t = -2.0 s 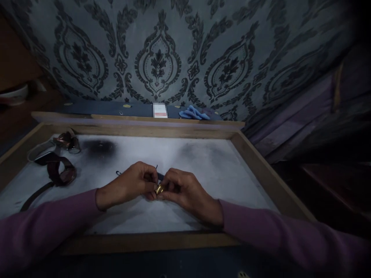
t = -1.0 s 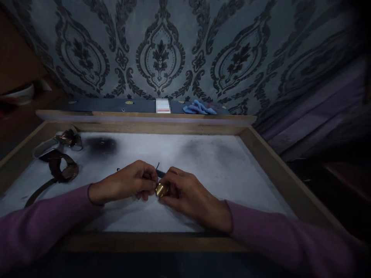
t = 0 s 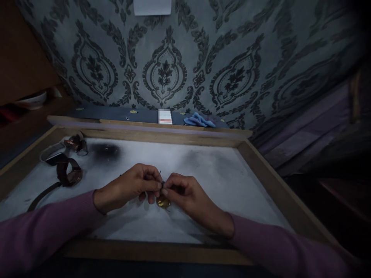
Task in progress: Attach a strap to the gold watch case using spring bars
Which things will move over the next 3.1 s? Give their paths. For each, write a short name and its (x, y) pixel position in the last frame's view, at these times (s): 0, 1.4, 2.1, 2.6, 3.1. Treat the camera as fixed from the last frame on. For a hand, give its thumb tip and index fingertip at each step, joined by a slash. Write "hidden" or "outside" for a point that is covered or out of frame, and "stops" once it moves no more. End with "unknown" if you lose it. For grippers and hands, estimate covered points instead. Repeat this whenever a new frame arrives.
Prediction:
left hand: (164, 187)/(161, 187) (164, 191)/(161, 191) (161, 189)/(160, 189) (134, 169)/(136, 169) (123, 195)/(121, 206)
right hand: (158, 191)/(162, 196) (158, 187)/(161, 197) (158, 189)/(163, 192) (160, 199)/(157, 204) (147, 210)/(147, 218)

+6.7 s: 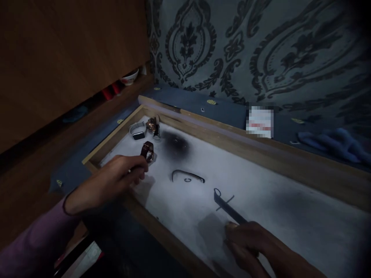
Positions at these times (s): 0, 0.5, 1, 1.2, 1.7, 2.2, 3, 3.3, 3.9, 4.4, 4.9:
gold watch case: hidden hidden (248, 239) (252, 244) (276, 266) (281, 277) outside outside (277, 275) outside outside
small metal spring bar: hidden hidden hidden hidden (269, 248) (274, 261) hidden hidden (276, 252) (298, 254) (298, 255)
left hand: (148, 171)/(149, 178) (157, 191)/(160, 196) (191, 179)/(188, 184) (195, 181)/(193, 187) (283, 260)/(253, 243) (287, 275)/(257, 259) (298, 274)/(267, 254) (295, 271)/(268, 251) (305, 276)/(272, 255) (312, 267)/(291, 246) (313, 271)/(281, 245)

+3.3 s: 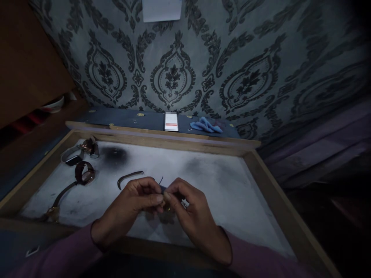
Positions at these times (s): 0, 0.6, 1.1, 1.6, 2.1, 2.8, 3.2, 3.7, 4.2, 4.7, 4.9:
small metal spring bar: hidden (162, 193) (166, 187) (166, 188) (165, 189) (165, 189) (164, 192) stops
left hand: (167, 197)/(161, 196) (168, 196)/(161, 197) (168, 189)/(169, 186) (169, 191)/(166, 189) (170, 190)/(161, 194) (169, 193)/(168, 186) (168, 194)/(167, 192) (168, 196)/(164, 195) (166, 197)/(160, 197) stops
right hand: (167, 191)/(166, 203) (162, 192)/(164, 200) (167, 184)/(170, 190) (166, 185)/(170, 191) (164, 186)/(169, 196) (163, 187)/(167, 197) (162, 191)/(167, 199) (162, 191)/(166, 201) (162, 193)/(165, 202) (164, 194)/(167, 205) (163, 191)/(167, 202)

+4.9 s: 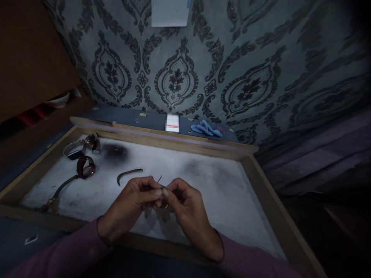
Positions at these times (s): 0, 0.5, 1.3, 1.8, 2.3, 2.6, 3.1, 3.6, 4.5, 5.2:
gold watch case: (165, 204) (163, 203) (163, 204) (161, 205) (162, 206) (162, 206) (161, 200) (161, 201) (158, 192) (157, 193)
left hand: (166, 192)/(161, 194) (167, 190)/(161, 194) (168, 191)/(162, 195) (164, 193)/(160, 196) (169, 190)/(163, 193) (164, 191)/(161, 193) (150, 182)/(148, 181) (149, 185)/(148, 184) (153, 189)/(152, 189) (154, 192)/(152, 190)
right hand: (162, 187)/(165, 198) (162, 188)/(163, 197) (163, 186)/(165, 196) (160, 190)/(162, 197) (162, 186)/(166, 193) (164, 185)/(164, 191) (161, 200)/(159, 195) (162, 210)/(162, 203) (155, 192)/(156, 196) (154, 195)/(156, 197)

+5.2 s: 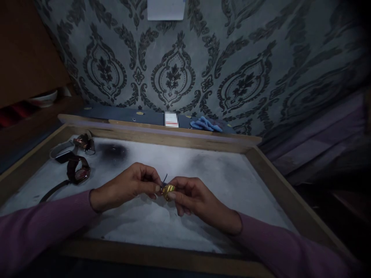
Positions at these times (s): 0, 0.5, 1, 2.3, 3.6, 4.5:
left hand: (164, 191)/(162, 189) (166, 194)/(163, 192) (167, 194)/(162, 193) (163, 196)/(159, 196) (160, 201)/(159, 202) (163, 201)/(161, 201)
right hand: (165, 194)/(166, 197) (167, 195)/(164, 198) (167, 194)/(165, 199) (161, 193)/(166, 191) (167, 206)/(162, 202) (166, 205)/(166, 202)

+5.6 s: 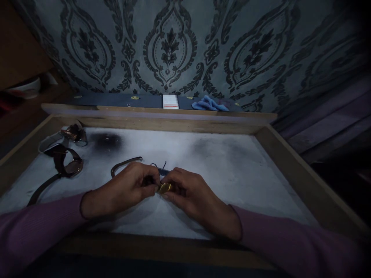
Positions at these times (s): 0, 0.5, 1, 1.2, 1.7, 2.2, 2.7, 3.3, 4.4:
gold watch case: (166, 188) (166, 186) (165, 182) stops
left hand: (158, 189)/(158, 193) (159, 187)/(158, 188) (159, 185)/(156, 185) (159, 188)/(156, 188) (159, 189)/(155, 189) (160, 188)/(155, 189) (160, 186)/(155, 188) stops
right hand: (164, 193)/(163, 194) (161, 190)/(165, 193) (159, 179)/(162, 187) (161, 175)/(162, 180) (160, 176)/(163, 180) (160, 176)/(164, 180) (160, 175)/(164, 179) (159, 176)/(166, 180) (161, 179)/(165, 184)

